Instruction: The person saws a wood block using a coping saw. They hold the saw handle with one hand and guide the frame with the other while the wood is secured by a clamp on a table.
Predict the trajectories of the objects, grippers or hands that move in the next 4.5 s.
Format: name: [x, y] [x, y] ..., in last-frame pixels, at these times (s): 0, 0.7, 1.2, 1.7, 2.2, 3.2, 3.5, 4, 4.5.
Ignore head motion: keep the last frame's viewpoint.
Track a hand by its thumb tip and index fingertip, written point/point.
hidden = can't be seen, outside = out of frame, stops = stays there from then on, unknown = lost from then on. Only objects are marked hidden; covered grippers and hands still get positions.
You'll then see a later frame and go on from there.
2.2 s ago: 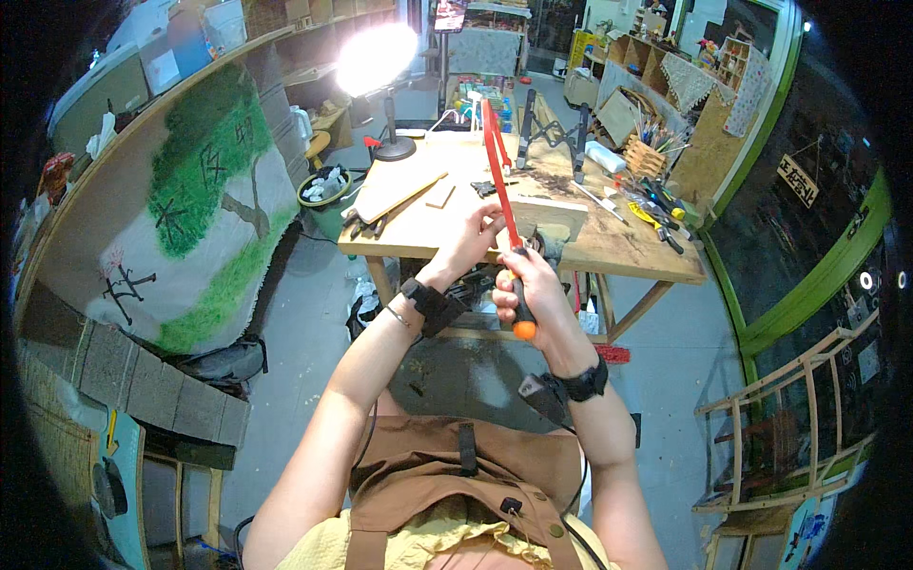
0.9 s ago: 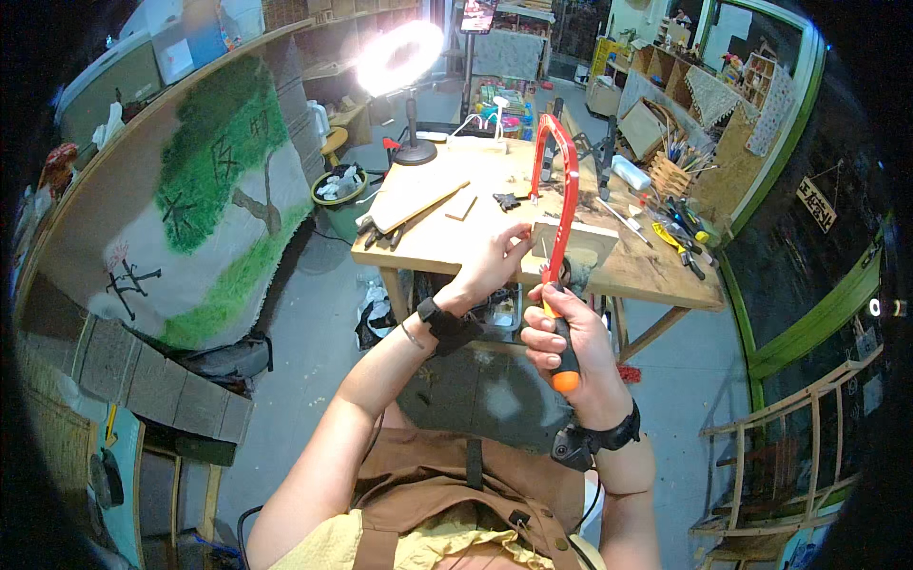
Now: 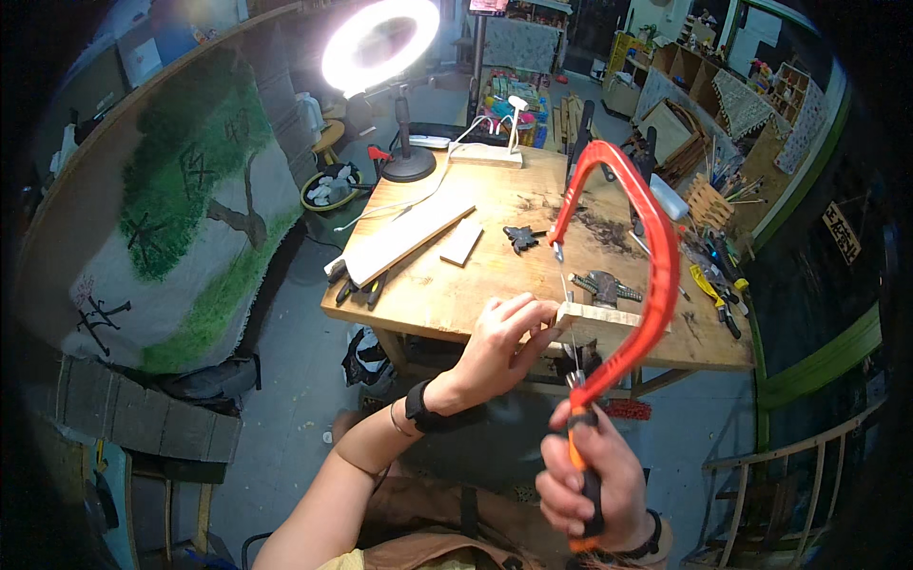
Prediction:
red coping saw with orange and black handle: [636, 346] [643, 342] [664, 384] [639, 354] [620, 339] [642, 340] [646, 381] [651, 370] [662, 391]
left hand: [549, 334]/[556, 320] [547, 335]/[560, 316] [551, 339]/[562, 320] [553, 327]/[561, 312] [557, 326]/[556, 293] [560, 300]/[556, 282] [561, 302]/[554, 282] [560, 321]/[559, 299] [553, 340]/[559, 328]
right hand: [594, 426]/[571, 419] [595, 418]/[564, 415] [608, 454]/[570, 444] [589, 428]/[567, 434] [582, 405]/[563, 417] [594, 396]/[594, 418] [582, 425]/[557, 426] [585, 422]/[562, 428] [587, 453]/[558, 429]

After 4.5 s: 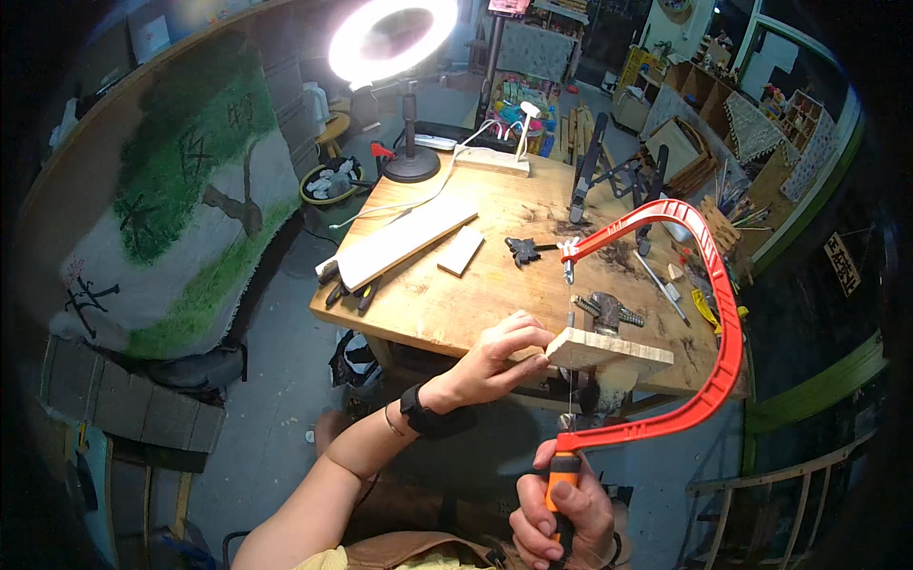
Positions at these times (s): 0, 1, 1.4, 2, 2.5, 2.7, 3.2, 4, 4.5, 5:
red coping saw with orange and black handle: [659, 425] [626, 378] [625, 403] [638, 384] [648, 378] [654, 378] [652, 404] [650, 439] [657, 377] [656, 414]
left hand: [547, 360]/[555, 347] [536, 342]/[537, 327] [540, 343]/[544, 329] [554, 331]/[555, 301] [556, 326]/[554, 304] [558, 331]/[556, 307] [556, 333]/[555, 308] [555, 334]/[554, 313] [562, 334]/[561, 314] [554, 330]/[554, 309]
right hand: [578, 484]/[548, 458] [546, 459]/[537, 459] [547, 474]/[544, 474] [562, 427]/[556, 444] [582, 421]/[566, 437] [589, 410]/[566, 427] [596, 428]/[570, 441] [593, 445]/[571, 470] [594, 398]/[573, 426] [594, 444]/[565, 460]

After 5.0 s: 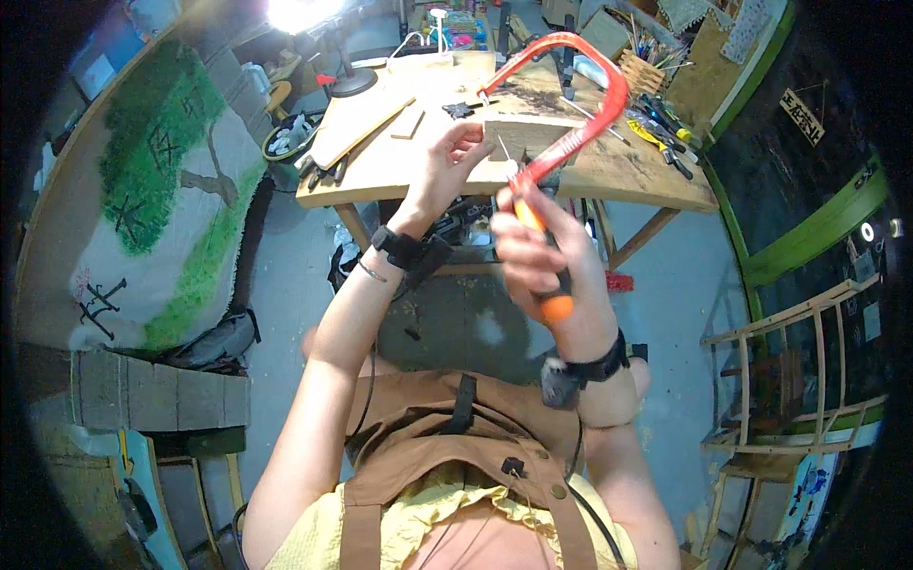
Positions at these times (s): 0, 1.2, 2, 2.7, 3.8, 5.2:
red coping saw with orange and black handle: [571, 144] [581, 147] [579, 135] [574, 160] [582, 172] [565, 133]
right hand: [535, 186]/[512, 199] [542, 177]/[530, 198] [538, 163]/[528, 179] [540, 186]/[546, 210] [540, 203]/[523, 205] [516, 171]/[516, 186]

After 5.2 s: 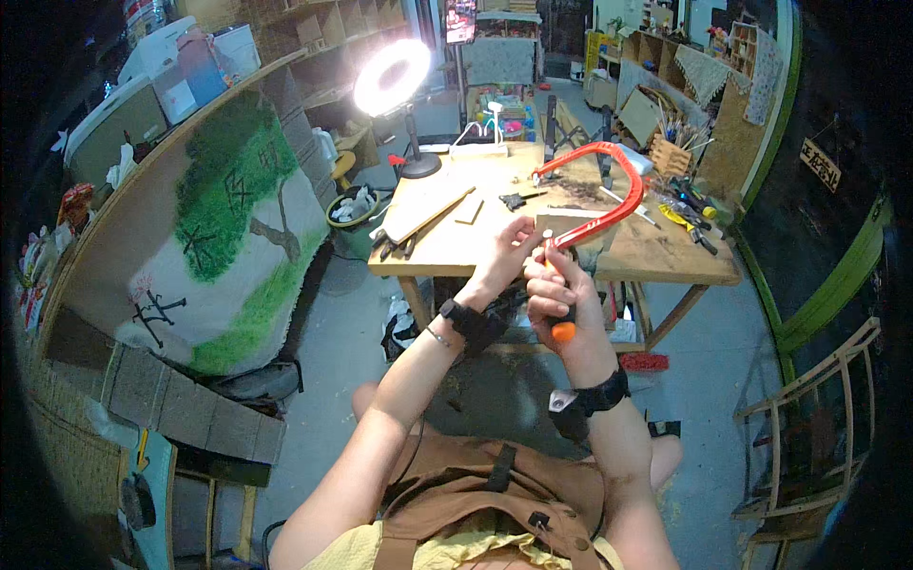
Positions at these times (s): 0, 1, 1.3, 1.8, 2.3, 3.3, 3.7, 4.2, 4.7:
red coping saw with orange and black handle: [596, 225] [600, 236] [603, 254] [604, 264] [603, 254] [600, 266] [594, 265] [601, 268] [599, 247]
left hand: [542, 234]/[539, 231] [539, 235]/[537, 227] [544, 235]/[540, 228] [544, 234]/[540, 227] [543, 231]/[541, 226] [539, 237]/[536, 227] [522, 244]/[501, 211] [541, 240]/[531, 215] [542, 231]/[544, 227]
right hand: [556, 258]/[557, 270] [562, 259]/[564, 274] [564, 267]/[565, 278] [565, 269]/[557, 287] [560, 262]/[552, 278] [564, 265]/[554, 282] [554, 262]/[539, 276] [560, 263]/[543, 279] [555, 253]/[544, 270]

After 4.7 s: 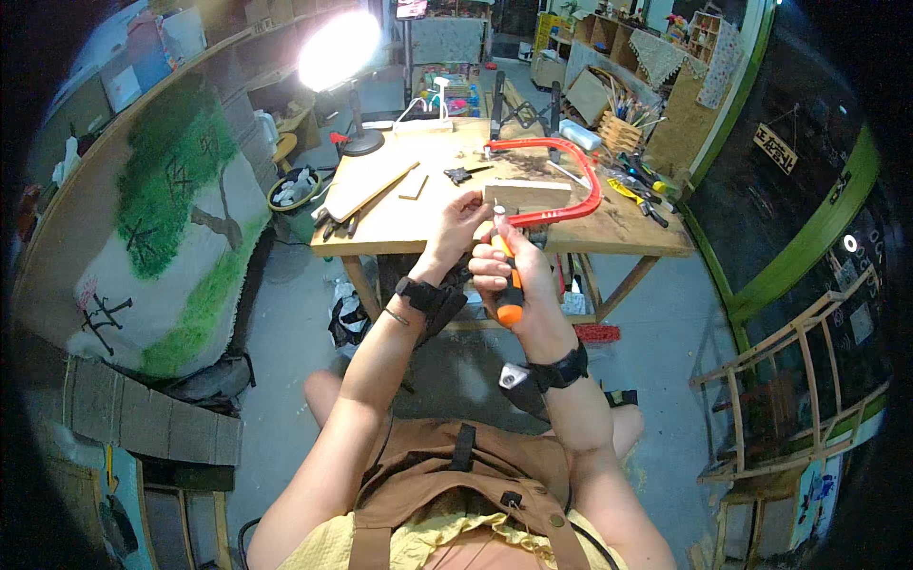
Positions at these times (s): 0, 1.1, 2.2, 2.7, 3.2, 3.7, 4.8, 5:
red coping saw with orange and black handle: [551, 215] [550, 229] [548, 207] [554, 225] [564, 227] [555, 205] [551, 208] [562, 235]
right hand: [505, 223]/[494, 240] [521, 231]/[506, 246] [516, 215]/[495, 227] [520, 233]/[500, 246] [517, 229]/[505, 249] [512, 212]/[502, 227] [514, 213]/[503, 229] [530, 241]/[514, 256]

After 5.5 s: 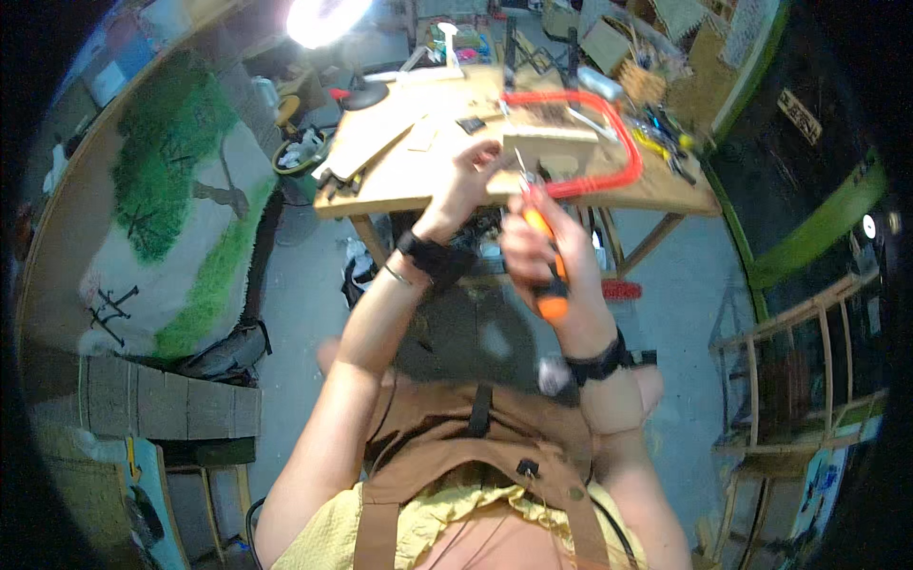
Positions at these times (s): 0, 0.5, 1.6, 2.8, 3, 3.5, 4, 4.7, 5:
red coping saw with orange and black handle: [588, 184] [567, 156] [588, 184] [581, 168] [572, 161] [582, 187] [575, 160] [585, 191] [580, 182]
right hand: [534, 183]/[522, 201] [518, 164]/[505, 183] [543, 189]/[524, 208] [533, 175]/[522, 198] [532, 175]/[523, 196] [544, 193]/[525, 214] [533, 169]/[516, 187] [556, 194]/[534, 210] [552, 191]/[530, 205]

